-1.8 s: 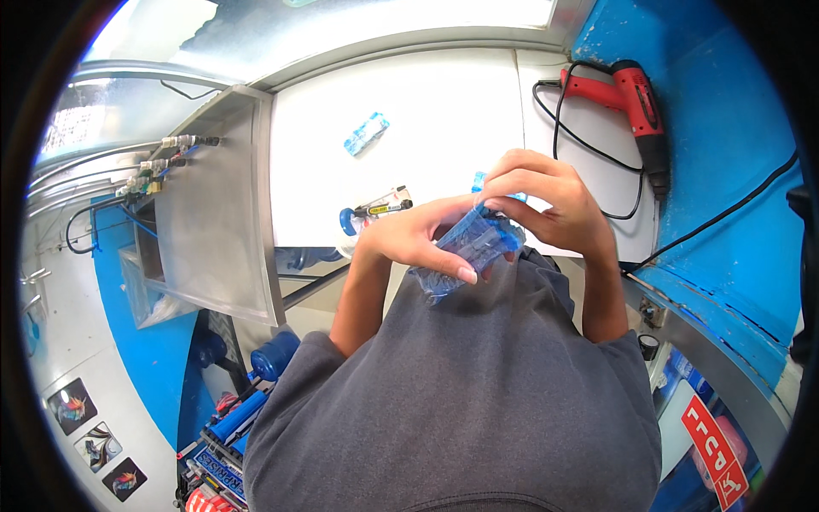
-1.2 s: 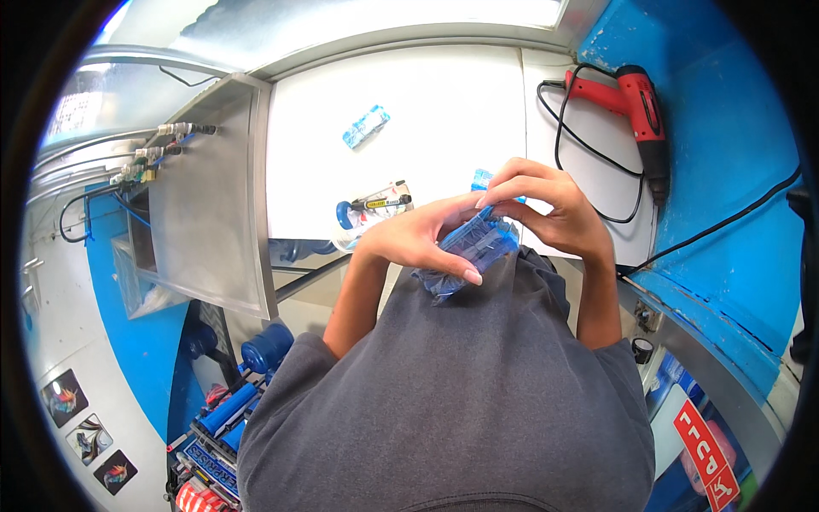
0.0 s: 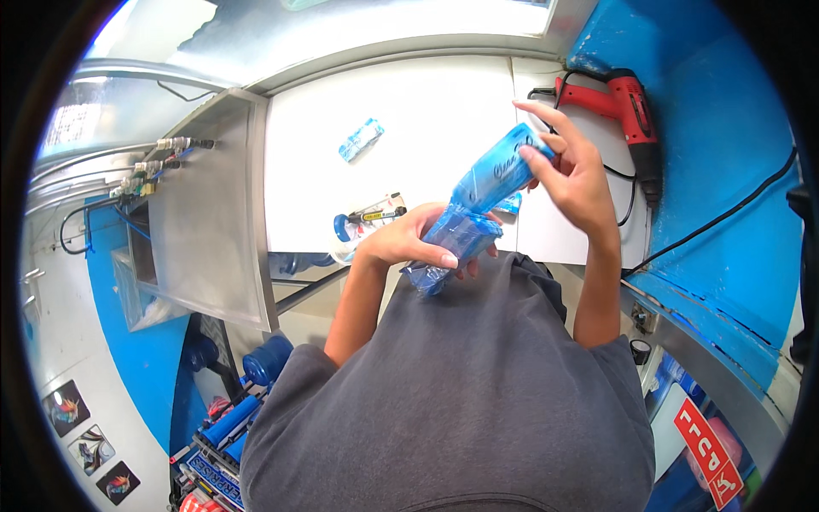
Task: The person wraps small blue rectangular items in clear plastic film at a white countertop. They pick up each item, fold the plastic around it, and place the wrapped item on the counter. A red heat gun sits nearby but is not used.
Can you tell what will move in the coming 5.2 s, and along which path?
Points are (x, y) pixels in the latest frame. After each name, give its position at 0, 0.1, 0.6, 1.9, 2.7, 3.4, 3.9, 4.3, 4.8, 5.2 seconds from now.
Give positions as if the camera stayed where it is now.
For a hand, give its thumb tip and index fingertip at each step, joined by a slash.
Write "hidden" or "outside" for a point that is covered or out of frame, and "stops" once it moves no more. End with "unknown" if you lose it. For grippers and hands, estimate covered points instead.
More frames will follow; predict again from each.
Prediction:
clear plastic pack of blue labels: (453, 246) (455, 240) (459, 239) (463, 239) (465, 240) (468, 248) (475, 261) (476, 265) (469, 255) (468, 253)
small stack of blue printed labels: (496, 169) (510, 149) (515, 157) (496, 174) (504, 159) (496, 161) stops
left hand: (457, 269)/(495, 223) (469, 262)/(488, 219) (474, 253)/(484, 218) (480, 255)/(486, 219) (465, 279)/(483, 206) (464, 286)/(486, 217) (463, 298)/(493, 226) (463, 297)/(502, 230) (457, 288)/(472, 224) (459, 289)/(473, 224)
right hand: (526, 159)/(516, 123) (534, 137)/(523, 117) (531, 166)/(525, 164) (521, 171)/(509, 171) (516, 160)/(526, 134) (495, 223)/(483, 217) (507, 255)/(493, 249) (514, 262)/(509, 260) (540, 255)/(533, 248) (539, 243)/(533, 238)

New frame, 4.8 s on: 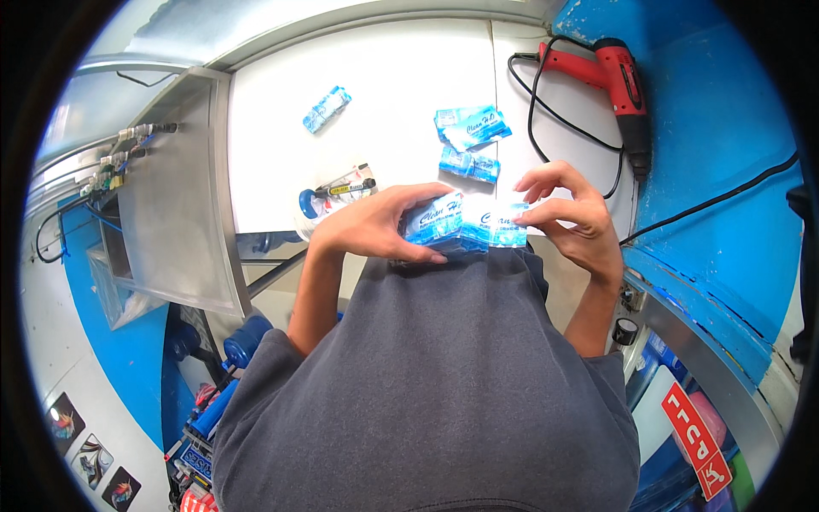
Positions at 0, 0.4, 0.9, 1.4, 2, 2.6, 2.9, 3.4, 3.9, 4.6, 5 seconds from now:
left hand: (432, 265)/(447, 195) (434, 266)/(448, 195) (436, 257)/(455, 191) (438, 255)/(464, 195) (428, 212)/(450, 193) (429, 244)/(455, 200) (425, 250)/(457, 200) (424, 247)/(456, 205) stops
right hand: (522, 229)/(514, 223) (521, 217)/(514, 212) (501, 189)/(496, 178) (477, 195)/(471, 185) (470, 201)/(458, 195) (479, 234)/(469, 225) (474, 228)/(468, 220) (471, 220)/(467, 214) (471, 218)/(464, 208) (507, 201)/(502, 196) (483, 210)/(476, 200)

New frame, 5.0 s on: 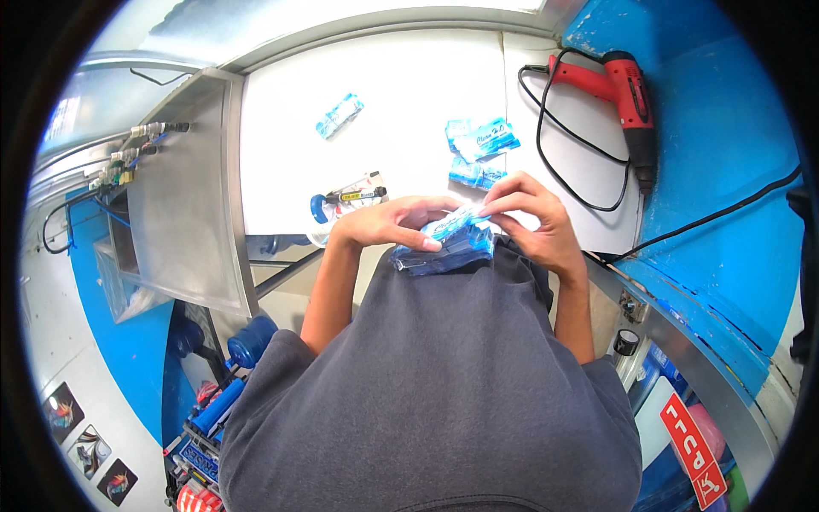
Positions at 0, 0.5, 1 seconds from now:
right hand: (491, 221)/(484, 211) (481, 214)/(474, 206) (499, 202)/(483, 181)

